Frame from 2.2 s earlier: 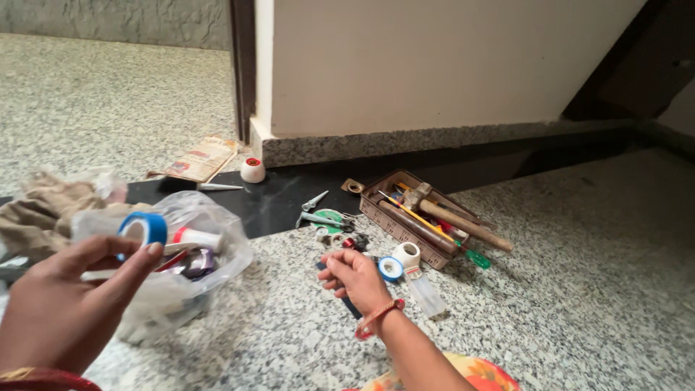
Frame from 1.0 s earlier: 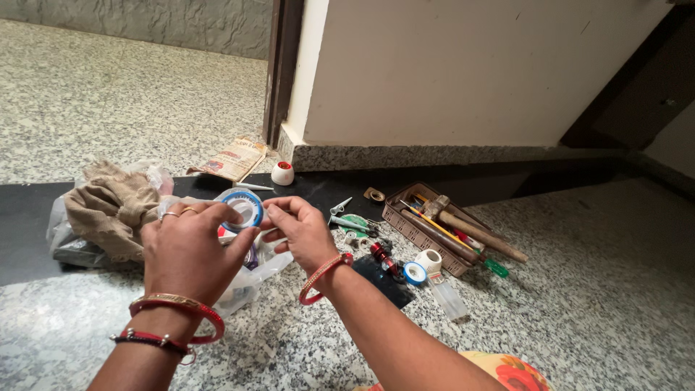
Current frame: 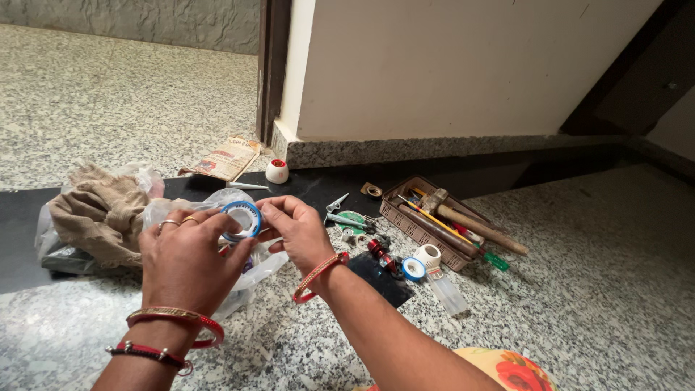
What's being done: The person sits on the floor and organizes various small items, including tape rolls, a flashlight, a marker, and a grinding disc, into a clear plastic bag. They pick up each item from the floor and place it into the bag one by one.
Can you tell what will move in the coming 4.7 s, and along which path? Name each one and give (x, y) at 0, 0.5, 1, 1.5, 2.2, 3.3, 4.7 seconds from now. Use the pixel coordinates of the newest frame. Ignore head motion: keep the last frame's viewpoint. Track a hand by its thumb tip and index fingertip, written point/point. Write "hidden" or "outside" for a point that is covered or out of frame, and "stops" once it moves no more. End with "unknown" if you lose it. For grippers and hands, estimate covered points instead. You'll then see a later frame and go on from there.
blue thread seal tape roll: (240, 220) (242, 222) (243, 219) (260, 212) (260, 212) (257, 203) (214, 219)
left hand: (249, 246)/(234, 233) (250, 243)/(236, 234) (246, 241)/(228, 211) (219, 255)/(196, 230) (185, 248)/(166, 230) (183, 263)/(174, 223) (193, 261)/(162, 212)
right hand: (267, 205)/(259, 209) (263, 205)/(257, 207) (258, 206)/(262, 197) (271, 203)/(274, 195) (271, 204)/(273, 197) (268, 216)/(272, 204) (211, 235)/(232, 204)

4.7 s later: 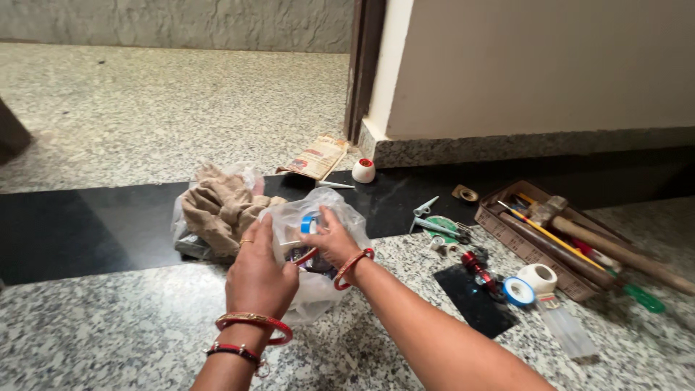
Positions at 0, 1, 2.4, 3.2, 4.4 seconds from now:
red metallic flashlight: (479, 273) (479, 273) (488, 279) (316, 308) (307, 265)
clear plastic bag: (309, 252) (298, 237) stops
left hand: (286, 261)/(263, 212) (370, 267)/(357, 225) (468, 273)/(469, 264) (293, 299)/(274, 297) (313, 258)/(289, 282)
right hand: (301, 234)/(320, 205) (501, 229)/(495, 220) (540, 218)/(519, 223) (352, 307)/(340, 288) (304, 243)/(315, 258)

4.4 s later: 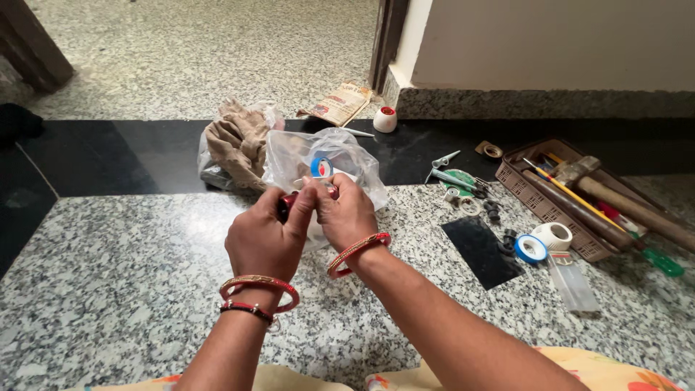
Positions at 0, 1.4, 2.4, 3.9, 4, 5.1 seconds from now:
red metallic flashlight: (306, 197) (401, 178) (374, 179) (292, 198) stops
clear plastic bag: (323, 179) (290, 202) hidden (327, 200) (326, 200) (269, 203)
left hand: (312, 191)/(291, 215) (289, 196)/(278, 182) unknown
right hand: (306, 178)/(319, 195) (404, 171)/(403, 160) (372, 173)/(382, 169) (288, 210)/(282, 193) (288, 208)/(283, 191) (541, 183)/(534, 176)

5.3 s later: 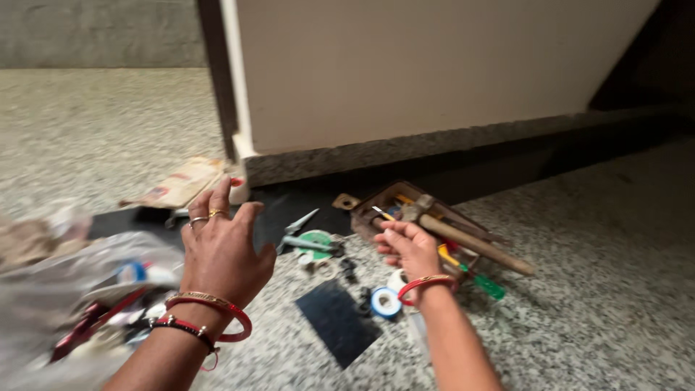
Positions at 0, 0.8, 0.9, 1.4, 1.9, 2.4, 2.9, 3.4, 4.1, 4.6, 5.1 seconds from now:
small black fitting: (349, 268) (349, 268) (349, 268) (327, 248) (301, 225) (96, 276) (35, 291) (138, 285) (137, 282) (128, 289) hidden
clear plastic bag: (87, 310) (87, 310) (87, 310) (87, 310) (87, 310) (87, 310) (87, 310) (87, 310) (186, 296) (166, 303) (127, 308)
left hand: (266, 250)/(257, 207) (326, 243)/(321, 219) (329, 251)/(327, 229) (356, 269)/(354, 256) (304, 239)/(298, 221) (103, 292)/(94, 274) (28, 314)/(13, 277) (37, 333)/(8, 321) (40, 354)/(31, 324) (24, 354)/(16, 308) (21, 334)/outside
right hand: (387, 230)/(383, 227) (388, 224)/(386, 226) (387, 224)/(385, 225) (384, 222)/(381, 223) (357, 221)/(354, 219) (267, 272)/(264, 266) (62, 297)/(79, 280) (142, 270)/(147, 264) (153, 275)/(156, 266) (129, 285)/(132, 270) (162, 272)/(166, 263)

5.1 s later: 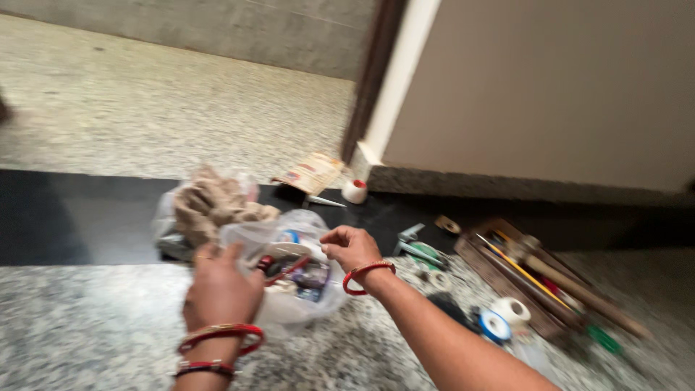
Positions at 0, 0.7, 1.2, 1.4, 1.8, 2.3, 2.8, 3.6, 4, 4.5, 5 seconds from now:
small black fitting: (475, 319) (475, 319) (475, 319) (475, 319) (476, 324) (458, 283) (474, 280) (458, 279) (442, 301) (327, 267) (288, 264)
left hand: (255, 270)/(238, 244) (338, 296)/(329, 267) (485, 331)/(481, 303) (490, 338)/(484, 301) (485, 342)/(476, 313) (477, 286)/(460, 283) (490, 273)/(477, 277) (446, 276)/(428, 264) (314, 270)/(298, 261) (270, 268)/(262, 253) (254, 282)/(249, 241)
right hand: (325, 248)/(324, 242) (513, 299)/(511, 294) (523, 288)/(516, 286) (522, 284)/(516, 281) (516, 278)/(509, 277) (490, 279)/(486, 278) (483, 277)/(476, 277) (481, 281)/(474, 281) (462, 299)/(457, 299) (346, 261)/(347, 257) (296, 256)/(300, 250)

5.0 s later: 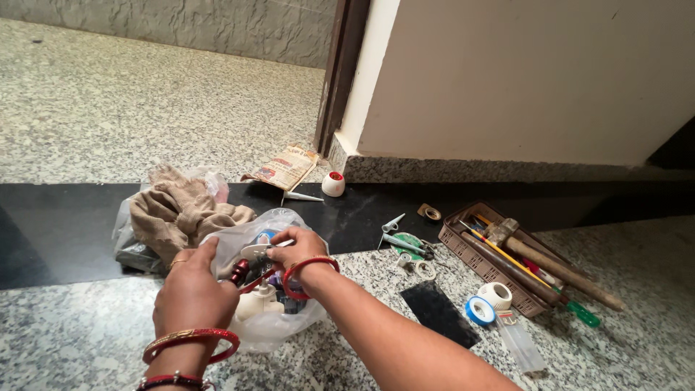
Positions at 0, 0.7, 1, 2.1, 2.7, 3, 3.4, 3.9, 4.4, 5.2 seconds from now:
blue thread seal tape roll: (480, 311) (480, 311) hidden hidden (385, 265) (314, 290) (285, 284) (286, 277) (283, 292) (291, 282)
clear plastic bag: (264, 279) (256, 266) stops
left hand: (221, 283)/(213, 239) (241, 267)/(229, 236) (306, 282)/(301, 248) (486, 321)/(476, 297) (378, 243)/(384, 259) (293, 269)/(320, 278) (259, 264)/(279, 277) (269, 275)/(282, 266) (266, 288)/(276, 279) (270, 281)/(279, 273)
right hand: (268, 252)/(272, 245) (344, 256)/(343, 248) (439, 262)/(436, 257) (513, 266)/(508, 267) (468, 268)/(456, 263) (402, 280)/(380, 274) (307, 272)/(300, 265) (306, 272)/(301, 258) (299, 293)/(305, 281) (297, 306)/(302, 278)

